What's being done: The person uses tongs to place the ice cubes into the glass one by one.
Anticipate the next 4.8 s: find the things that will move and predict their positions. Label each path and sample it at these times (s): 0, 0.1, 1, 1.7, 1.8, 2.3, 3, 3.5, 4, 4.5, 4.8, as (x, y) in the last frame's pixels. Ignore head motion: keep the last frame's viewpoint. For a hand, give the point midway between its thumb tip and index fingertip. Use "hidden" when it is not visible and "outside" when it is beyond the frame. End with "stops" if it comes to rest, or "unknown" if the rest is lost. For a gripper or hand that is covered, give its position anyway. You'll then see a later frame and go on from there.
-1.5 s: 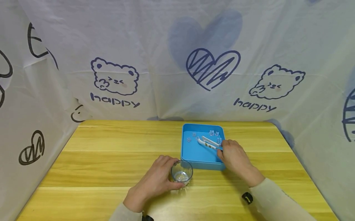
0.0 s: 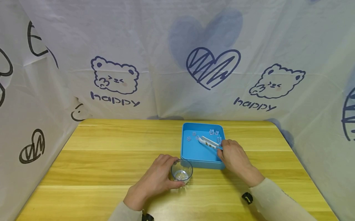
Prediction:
white tongs: (211, 144) (211, 144) (213, 143) (208, 153) (207, 156) (202, 166) (202, 171) stops
clear ice cube: (201, 139) (201, 139) (200, 136) (191, 144) (189, 147) (183, 159) (183, 164) stops
right hand: (218, 146) (218, 146) (220, 147) (217, 159) (216, 162) (211, 170) (210, 174) stops

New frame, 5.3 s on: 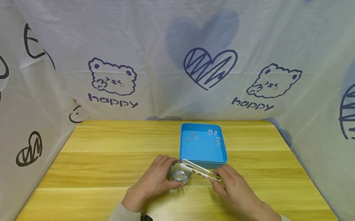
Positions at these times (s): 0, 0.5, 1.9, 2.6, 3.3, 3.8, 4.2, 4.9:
white tongs: (201, 171) (206, 155) (206, 140) (205, 140) (206, 142) stops
right hand: (209, 174) (214, 160) (213, 143) (211, 144) (212, 145) stops

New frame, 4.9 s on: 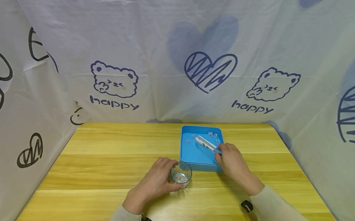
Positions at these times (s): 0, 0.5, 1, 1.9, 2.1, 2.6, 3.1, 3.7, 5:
white tongs: (209, 144) (206, 150) (205, 160) (202, 174) (201, 175) (201, 176) (201, 176) (201, 176) (206, 147)
clear ice cube: (197, 138) (192, 142) (187, 151) (182, 168) (182, 170) (182, 171) (182, 171) hidden hidden
right hand: (214, 149) (213, 156) (214, 166) (208, 176) (208, 177) (208, 178) (208, 178) (208, 178) (213, 151)

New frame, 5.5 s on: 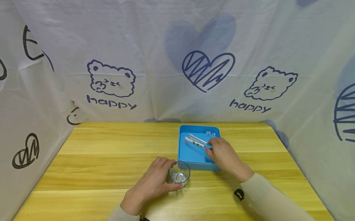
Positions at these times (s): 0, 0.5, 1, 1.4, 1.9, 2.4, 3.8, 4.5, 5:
white tongs: (199, 142) (196, 142) (195, 142) (195, 143) (196, 143) (199, 143) (206, 156) (200, 169) (199, 173)
clear ice cube: (186, 142) (186, 142) (186, 142) (186, 142) (187, 140) (188, 138) (189, 148) (181, 162) (179, 167)
right hand: (205, 145) (203, 145) (202, 146) (202, 146) (203, 146) (206, 147) (214, 160) (209, 172) (206, 176)

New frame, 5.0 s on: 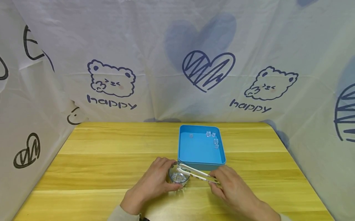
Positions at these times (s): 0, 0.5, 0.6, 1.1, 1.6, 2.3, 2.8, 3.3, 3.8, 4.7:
white tongs: (199, 173) (198, 175) (198, 175) (198, 175) (198, 175) (198, 175) (198, 174) (201, 170) (206, 157) (207, 139)
right hand: (206, 175) (205, 177) (205, 177) (205, 177) (206, 176) (206, 176) (205, 176) (208, 173) (215, 161) (213, 144)

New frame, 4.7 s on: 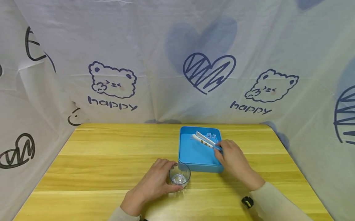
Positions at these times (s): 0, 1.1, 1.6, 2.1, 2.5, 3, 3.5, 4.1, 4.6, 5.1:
white tongs: (207, 141) (201, 140) (200, 141) (201, 141) (200, 141) (201, 141) (204, 146) (204, 157) (200, 171) (198, 176)
clear ice cube: (191, 137) (191, 137) (191, 137) (192, 137) (191, 137) (191, 137) (193, 139) (188, 148) (180, 164) (179, 171)
right hand: (213, 146) (206, 143) (206, 144) (206, 145) (206, 144) (207, 145) (211, 150) (211, 161) (208, 174) (205, 178)

